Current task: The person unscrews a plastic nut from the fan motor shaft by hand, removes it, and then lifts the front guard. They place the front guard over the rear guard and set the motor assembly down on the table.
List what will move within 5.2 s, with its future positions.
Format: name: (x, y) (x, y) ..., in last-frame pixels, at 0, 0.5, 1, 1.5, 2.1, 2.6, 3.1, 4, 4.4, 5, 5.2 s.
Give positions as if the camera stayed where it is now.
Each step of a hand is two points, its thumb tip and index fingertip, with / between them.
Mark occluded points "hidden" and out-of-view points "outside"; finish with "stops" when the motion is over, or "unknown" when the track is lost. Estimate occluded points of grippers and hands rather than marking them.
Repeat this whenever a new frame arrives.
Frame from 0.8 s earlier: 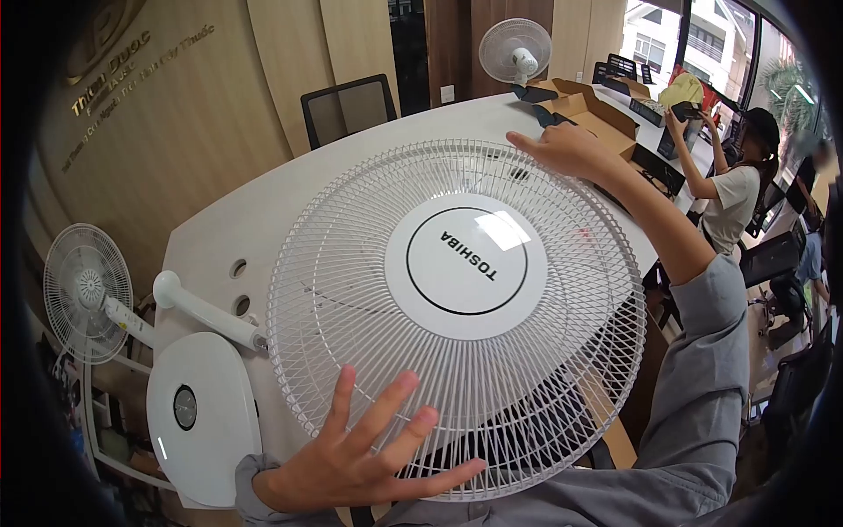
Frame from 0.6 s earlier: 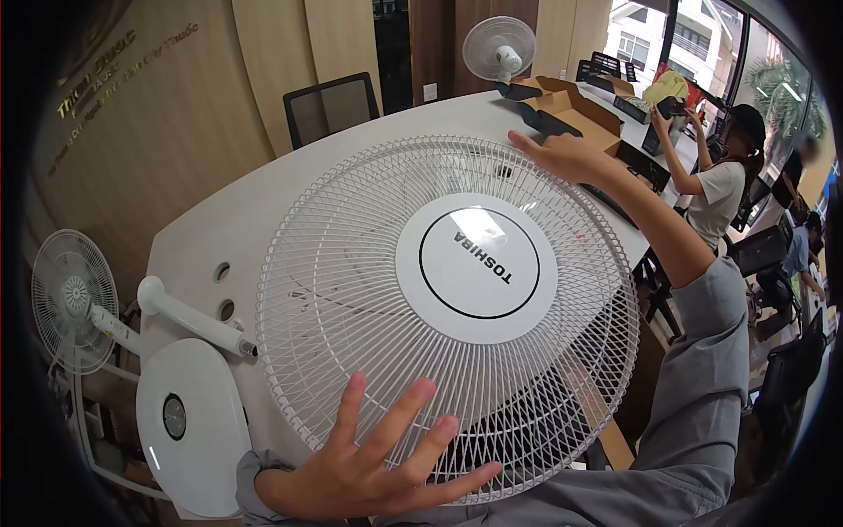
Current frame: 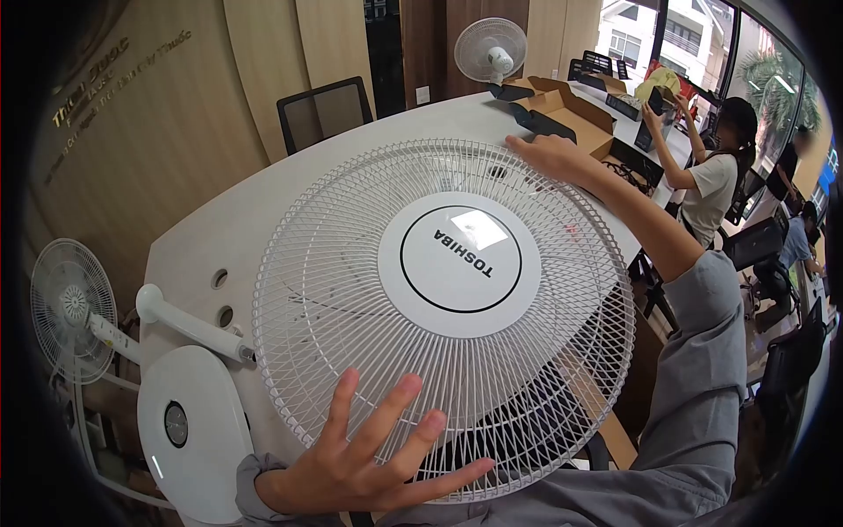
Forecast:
white Toshiba fan head with wire guard and motor: (445, 303) (432, 303) (438, 301) (431, 302) (438, 309) (470, 340) (429, 330) (357, 266) (331, 250) (317, 224) (314, 224)
left hand: (453, 483)/(487, 458) (456, 492)/(485, 459) (440, 462)/(491, 460) (439, 465)/(488, 460) (436, 487)/(465, 470) (332, 480)/(245, 384) (259, 394)/(243, 356) (218, 318)/(241, 307) (210, 288)/(231, 275) (199, 267)/(215, 253) (199, 268)/(213, 253)
right hand: (502, 138)/(534, 168) (530, 163)/(537, 177) (547, 177)/(534, 187) (534, 156)/(549, 178) (549, 158)/(533, 186) (598, 200)/(542, 222) (553, 280)/(501, 258) (388, 333)/(411, 255) (363, 322)/(399, 250) (345, 306)/(381, 242) (343, 302)/(378, 237)

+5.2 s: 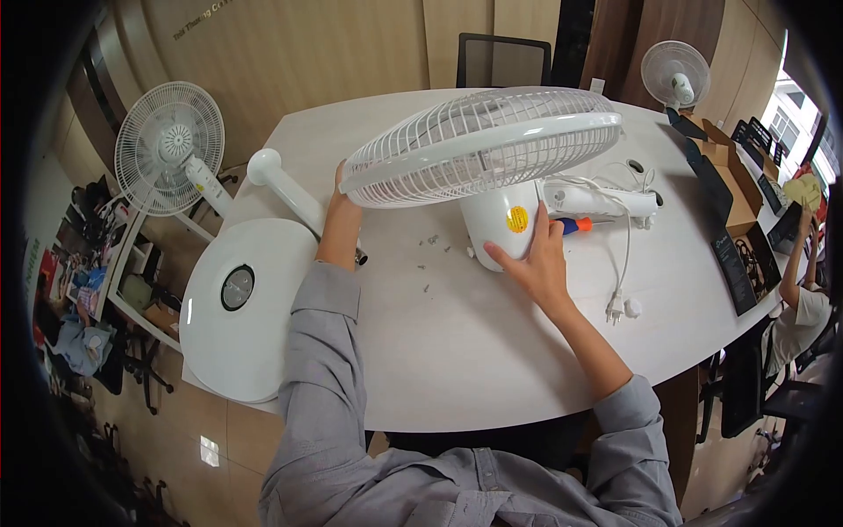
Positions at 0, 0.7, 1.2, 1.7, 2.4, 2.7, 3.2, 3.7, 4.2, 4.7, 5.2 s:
white Toshiba fan head with wire guard and motor: (491, 163) (488, 166) (493, 166) (499, 166) (510, 171) (510, 171) (515, 169) (492, 162) (488, 163) (470, 166) (470, 167)
small metal screw: hidden hidden hidden hidden (475, 274) (567, 272) (581, 253) hidden hidden hidden hidden
left hand: (339, 154)/(360, 146) (445, 217)/(450, 197) (473, 222)/(468, 188) (453, 204)/(449, 181) (481, 282)/(476, 271) (563, 300)/(573, 289) (532, 260)/(514, 229) (538, 265)/(480, 206) (526, 263)/(471, 208) (496, 269)/(441, 213) (502, 258)/(439, 212)
right hand: (487, 251)/(545, 206) (485, 249)/(546, 207) (485, 250)/(545, 207) (486, 252)/(544, 208) (577, 258)/(566, 257) (575, 266)/(546, 283) (591, 228)/(576, 239) (588, 193)/(574, 208) (581, 196)/(571, 192) (568, 215)/(559, 212) (568, 218)/(559, 215)

